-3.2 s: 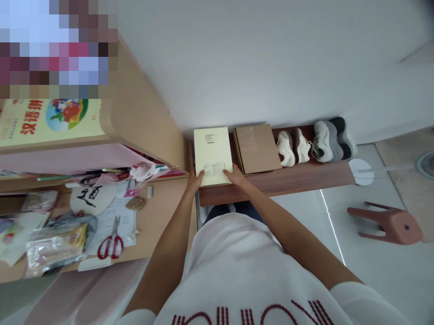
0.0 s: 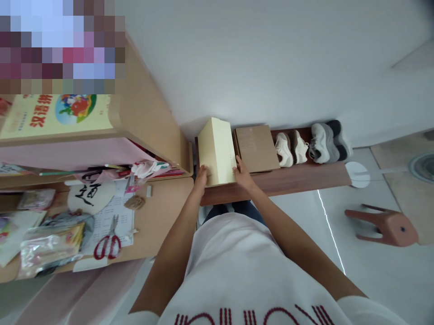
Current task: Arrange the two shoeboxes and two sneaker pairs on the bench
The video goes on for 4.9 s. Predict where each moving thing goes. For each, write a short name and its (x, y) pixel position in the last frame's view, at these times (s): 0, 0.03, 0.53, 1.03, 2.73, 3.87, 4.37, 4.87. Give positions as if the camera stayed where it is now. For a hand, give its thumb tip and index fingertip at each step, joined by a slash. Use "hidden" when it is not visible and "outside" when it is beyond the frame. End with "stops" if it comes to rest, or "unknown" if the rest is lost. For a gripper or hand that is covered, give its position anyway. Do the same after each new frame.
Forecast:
left hand: (206, 167)/(205, 165) (206, 168)/(205, 165) (202, 167)/(202, 166) (199, 168)/(194, 163) (243, 156)/(236, 156) (255, 158)/(245, 152) (259, 161)/(247, 155) (245, 165)/(246, 166)
right hand: (232, 167)/(236, 156) (233, 166)/(235, 156) (226, 165)/(237, 158) (226, 165)/(226, 161) (271, 155)/(273, 149) unknown

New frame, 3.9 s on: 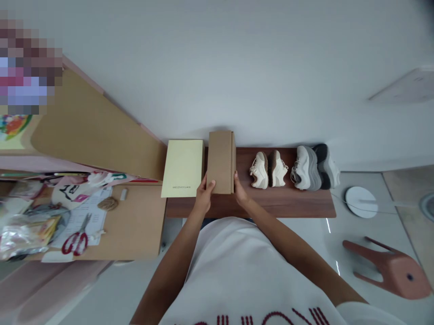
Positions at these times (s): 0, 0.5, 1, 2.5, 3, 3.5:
brown cardboard shoebox: (221, 162) (223, 166) (231, 166) (226, 165) stops
left hand: (213, 181)/(210, 172) (219, 184)/(212, 175) (216, 183)/(219, 183) (215, 183)/(206, 177) (236, 179)/(227, 166) (264, 181)/(258, 168)

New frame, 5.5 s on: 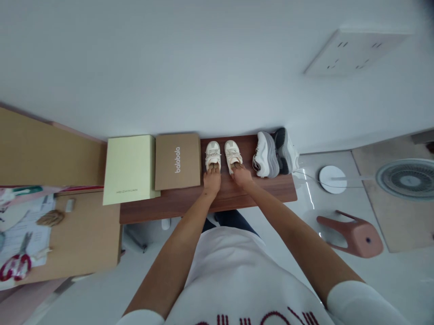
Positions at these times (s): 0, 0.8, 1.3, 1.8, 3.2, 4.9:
pale yellow shoebox: (128, 169) (128, 169) (128, 169) (128, 169) (128, 169) (114, 180)
white and gray sneaker: (265, 154) (265, 154) (263, 155) (262, 152) (257, 151) (255, 158)
white and gray sneaker: (286, 151) (287, 149) (283, 151) (282, 151) (277, 151) (277, 155)
left hand: (219, 175)/(218, 168) (258, 178)/(258, 169) (262, 176)/(258, 172) (259, 174)/(258, 171) (273, 173)/(273, 163) (74, 226)/(87, 206)

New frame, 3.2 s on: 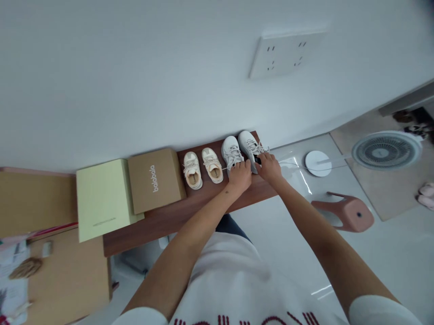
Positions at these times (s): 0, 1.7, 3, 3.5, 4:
pale yellow shoebox: (104, 199) (91, 212) (99, 202) stops
brown cardboard shoebox: (155, 180) (155, 180) (158, 182) (152, 195) (151, 186)
left hand: (249, 173)/(248, 164) (42, 277)/(58, 250) (133, 219)/(140, 208) (167, 234)/(156, 213) (174, 222)/(174, 207)
right hand: (256, 163)/(256, 159) (117, 226)/(120, 225) (176, 201)/(180, 200) (179, 200)/(175, 205) (194, 193)/(196, 200)

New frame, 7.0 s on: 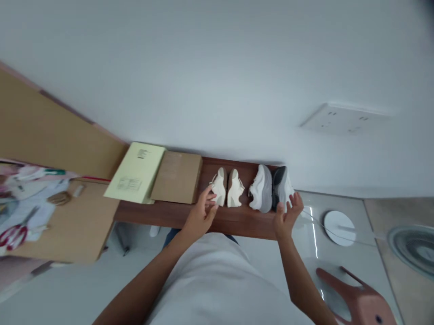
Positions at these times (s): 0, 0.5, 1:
left hand: (216, 208)/(212, 191) (138, 203)/(134, 193) (131, 189)/(116, 179)
right hand: (278, 207)/(294, 196) (173, 214)/(180, 195) (168, 207)/(174, 190)

